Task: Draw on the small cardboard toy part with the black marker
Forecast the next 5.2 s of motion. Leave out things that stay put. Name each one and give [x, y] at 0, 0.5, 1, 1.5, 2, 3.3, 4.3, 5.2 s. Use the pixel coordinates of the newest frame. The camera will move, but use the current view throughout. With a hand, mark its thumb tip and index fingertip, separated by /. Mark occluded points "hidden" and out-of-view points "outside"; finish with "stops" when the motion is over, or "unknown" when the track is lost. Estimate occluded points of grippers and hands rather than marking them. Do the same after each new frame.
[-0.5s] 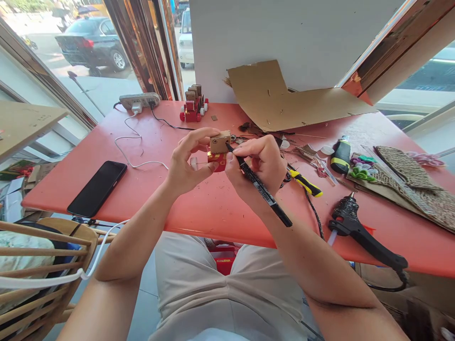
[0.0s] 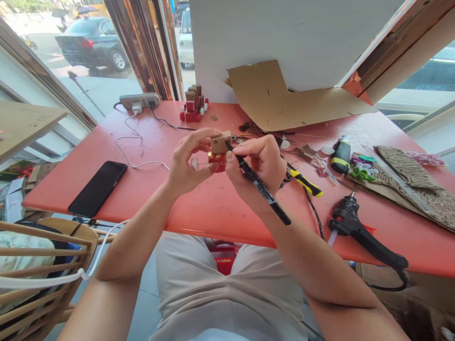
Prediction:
right hand: [223, 152]/[228, 157] [225, 149]/[229, 156] [230, 147]/[231, 158] [224, 151]/[226, 159] [228, 149]/[229, 158] [229, 148]/[232, 159] [227, 152]/[230, 164] [220, 155]/[222, 166]

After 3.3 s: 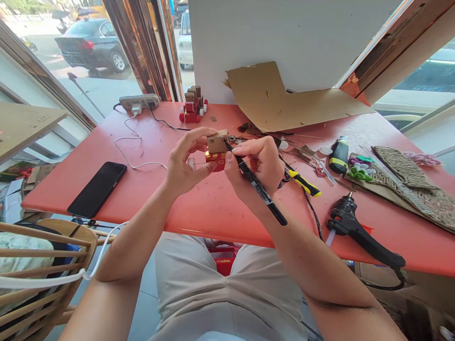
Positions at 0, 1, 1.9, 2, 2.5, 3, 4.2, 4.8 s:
right hand: [227, 149]/[230, 160] [226, 153]/[228, 164] [219, 156]/[221, 167] [218, 156]/[220, 165] [221, 154]/[222, 167] stops

